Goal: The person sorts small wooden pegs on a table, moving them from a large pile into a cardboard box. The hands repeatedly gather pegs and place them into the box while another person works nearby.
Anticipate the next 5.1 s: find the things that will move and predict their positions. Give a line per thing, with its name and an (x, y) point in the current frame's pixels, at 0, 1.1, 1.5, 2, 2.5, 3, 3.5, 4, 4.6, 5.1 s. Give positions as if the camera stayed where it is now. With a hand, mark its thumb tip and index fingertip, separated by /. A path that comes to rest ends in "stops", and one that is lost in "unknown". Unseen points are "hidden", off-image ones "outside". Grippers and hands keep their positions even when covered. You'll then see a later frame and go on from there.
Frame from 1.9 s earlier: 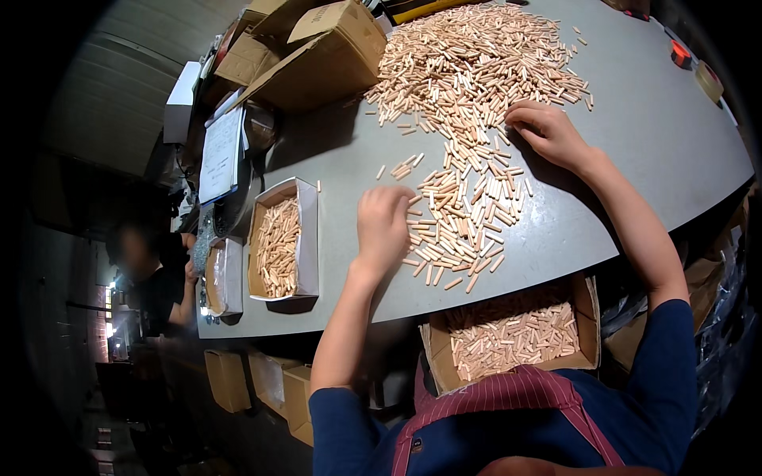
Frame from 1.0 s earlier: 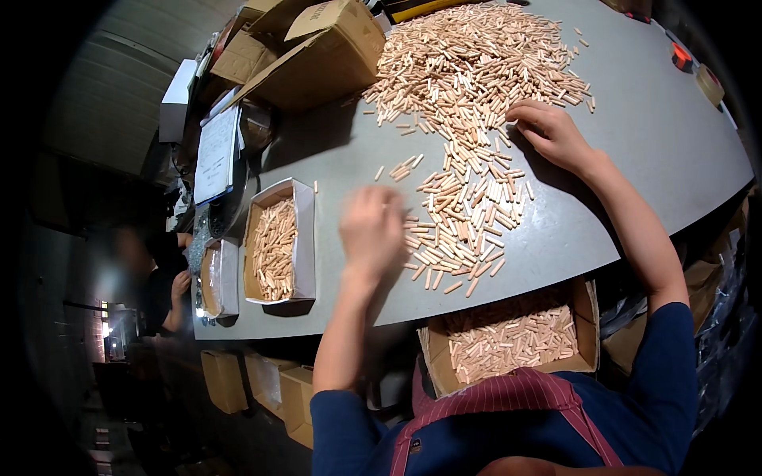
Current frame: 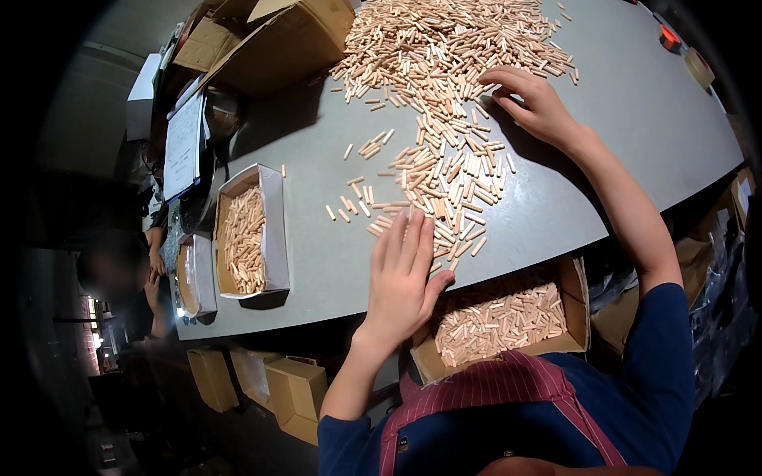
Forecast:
left hand: (440, 272)/(427, 220) (421, 274)/(421, 259) (451, 258)/(452, 247) (356, 254)/(357, 248) (353, 255)/(356, 252) (408, 254)/(407, 248) (238, 252)/(235, 248) (348, 257)/(349, 250) (384, 241)/(386, 229) (400, 237)/(406, 227)
right hand: (503, 95)/(482, 79) (501, 102)/(480, 84) (500, 102)/(484, 91) (506, 97)/(481, 71) (504, 98)/(481, 76) (500, 100)/(484, 92) (498, 104)/(481, 94) (477, 213)/(444, 215) (487, 160)/(460, 154) (486, 150)/(466, 146)

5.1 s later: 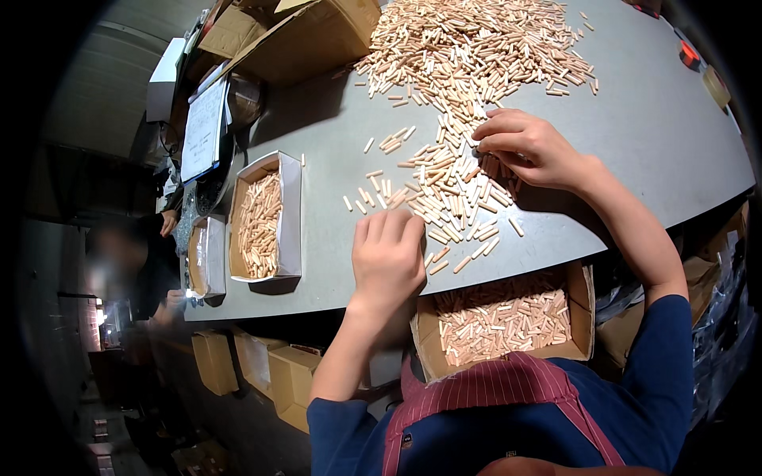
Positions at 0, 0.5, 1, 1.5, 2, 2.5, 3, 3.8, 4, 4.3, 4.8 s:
bunch of wooden pegs: (436, 226) (436, 226) (418, 238) (456, 250) (456, 250) (463, 242) (463, 269) hidden hidden hidden hidden
bunch of wooden pegs: hidden hidden hidden hidden hidden hidden (462, 211) (452, 227) (455, 246) stops
left hand: (414, 233)/(421, 223) (269, 231)/(242, 216) (426, 256)/(407, 214) (378, 270)/(378, 246) (432, 291)/(448, 265) (487, 281)/(487, 238) (441, 296)/(454, 271) (487, 291)/(465, 220) (470, 304)/(454, 232) (379, 255)/(385, 222) (428, 247)/(425, 214)
right hand: (503, 153)/(484, 148) (502, 136)/(480, 120) (506, 120)/(487, 100) (511, 116)/(489, 98) (513, 114)/(490, 97) (513, 115)/(494, 103) (512, 122)/(495, 112) (510, 119)/(490, 107) (511, 117)/(491, 102) stops

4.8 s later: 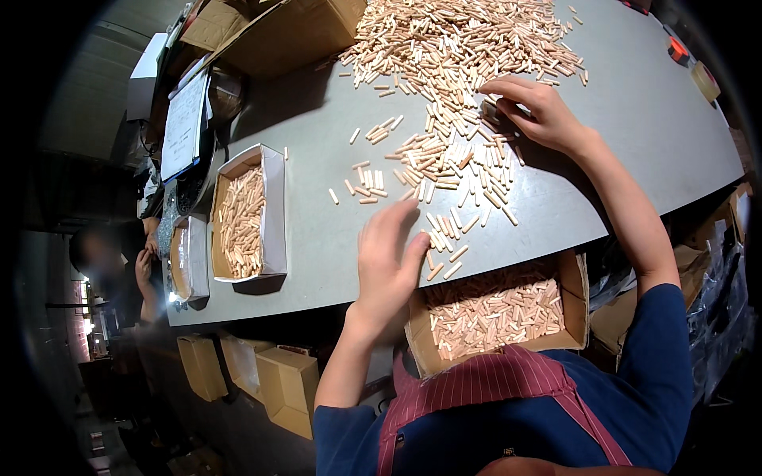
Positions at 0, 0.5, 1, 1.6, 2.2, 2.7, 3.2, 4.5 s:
bunch of wooden pegs: hidden (489, 179) (489, 179) (489, 179) (489, 179) (489, 179) (491, 196) (477, 227)
left hand: (419, 239)/(414, 205) (463, 264)/(473, 220) (470, 228)/(479, 197) (483, 182)/(482, 177) (400, 153)/(397, 148) (261, 233)/(259, 224) (483, 223)/(481, 167) (423, 260)/(398, 206)
right hand: (504, 105)/(482, 89) (501, 108)/(484, 94) (500, 111)/(481, 96) (502, 104)/(487, 94) (505, 105)/(488, 90) (497, 143)/(488, 137) (505, 89)/(494, 88) (498, 184)/(491, 195)

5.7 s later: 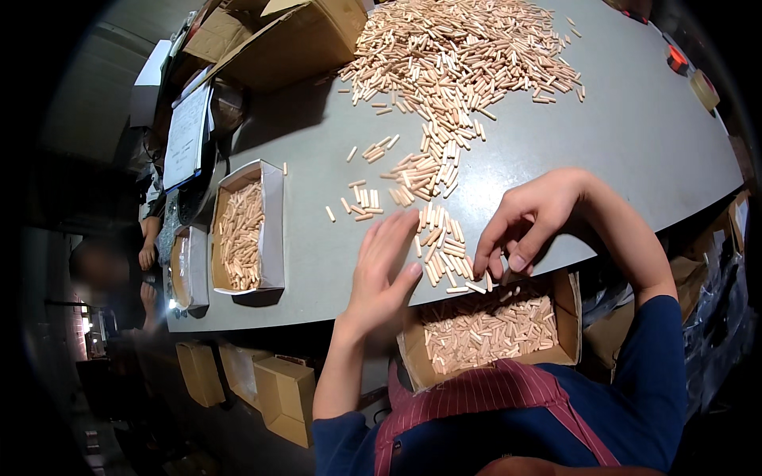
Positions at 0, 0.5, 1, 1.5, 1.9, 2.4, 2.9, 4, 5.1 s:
bunch of wooden pegs: (445, 248) (491, 280) hidden hidden hidden hidden hidden hidden hidden
bunch of wooden pegs: (411, 181) (411, 181) (411, 181) (436, 171) (420, 222) (422, 222) (444, 232) (442, 266) (442, 266)
left hand: (421, 269)/(414, 213) (472, 287)/(494, 253) (365, 212)/(340, 185) (460, 211)/(454, 160) (448, 276)/(445, 219) (440, 265)/(423, 205) (411, 241)/(405, 190) (396, 258)/(385, 225) (356, 273)/(353, 249)
right hand: (511, 268)/(486, 269) (502, 223)/(487, 232) (472, 180)/(461, 183) (481, 141)/(470, 141) (478, 148)/(468, 149) (477, 154)/(463, 150) (480, 140)/(468, 137) (484, 145)/(471, 143) (483, 142)/(472, 143)

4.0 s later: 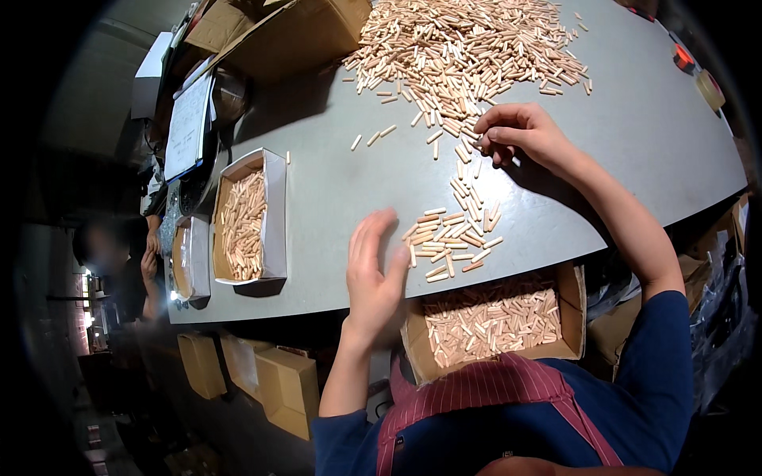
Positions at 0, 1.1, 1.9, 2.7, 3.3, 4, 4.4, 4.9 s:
bunch of wooden pegs: (448, 240) (448, 240) (448, 240) (480, 240) (507, 281) hidden hidden hidden
bunch of wooden pegs: hidden hidden hidden hidden (442, 116) (447, 110) (456, 128) (423, 183)
left hand: (400, 248)/(390, 215) (360, 264)/(357, 238) (442, 298)/(392, 238) (456, 259)/(441, 190) (491, 305)/(507, 247) (441, 120)/(416, 86) (460, 138)/(469, 112) (421, 226)/(417, 181)
right hand: (491, 135)/(477, 133) (489, 132)/(478, 133) (489, 132)/(477, 133) (485, 130)/(472, 126) (490, 124)/(479, 123) (508, 87)/(496, 75) (500, 106)/(488, 101) (493, 117)/(477, 105)

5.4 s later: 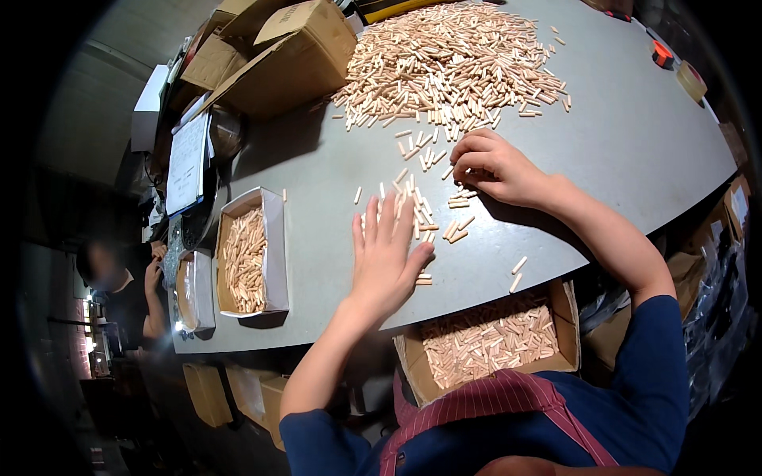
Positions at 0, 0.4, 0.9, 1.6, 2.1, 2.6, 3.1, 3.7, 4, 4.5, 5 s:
bunch of wooden pegs: (411, 217) (434, 213) (412, 218) (419, 227) (438, 247) (435, 260) (435, 260) (435, 260) (446, 261) (491, 257) hidden
left hand: (422, 247)/(405, 201) (447, 225)/(434, 209) (257, 238)/(256, 235) (427, 265)/(411, 214) (455, 303)/(431, 239) (539, 313)/(548, 265) (413, 296)/(404, 259) (373, 279)/(381, 248) (444, 292)/(438, 244) (519, 302)/(527, 255) (370, 228)/(356, 201)
right hand: (468, 181)/(464, 178) (460, 213)/(450, 203) (456, 236)/(428, 195) (471, 149)/(468, 154) (479, 130)/(471, 124) (483, 129)/(476, 120) (480, 133)/(473, 125) (483, 126)/(474, 119) (479, 128)/(470, 119) (484, 124)/(477, 117) (485, 117)/(478, 109)

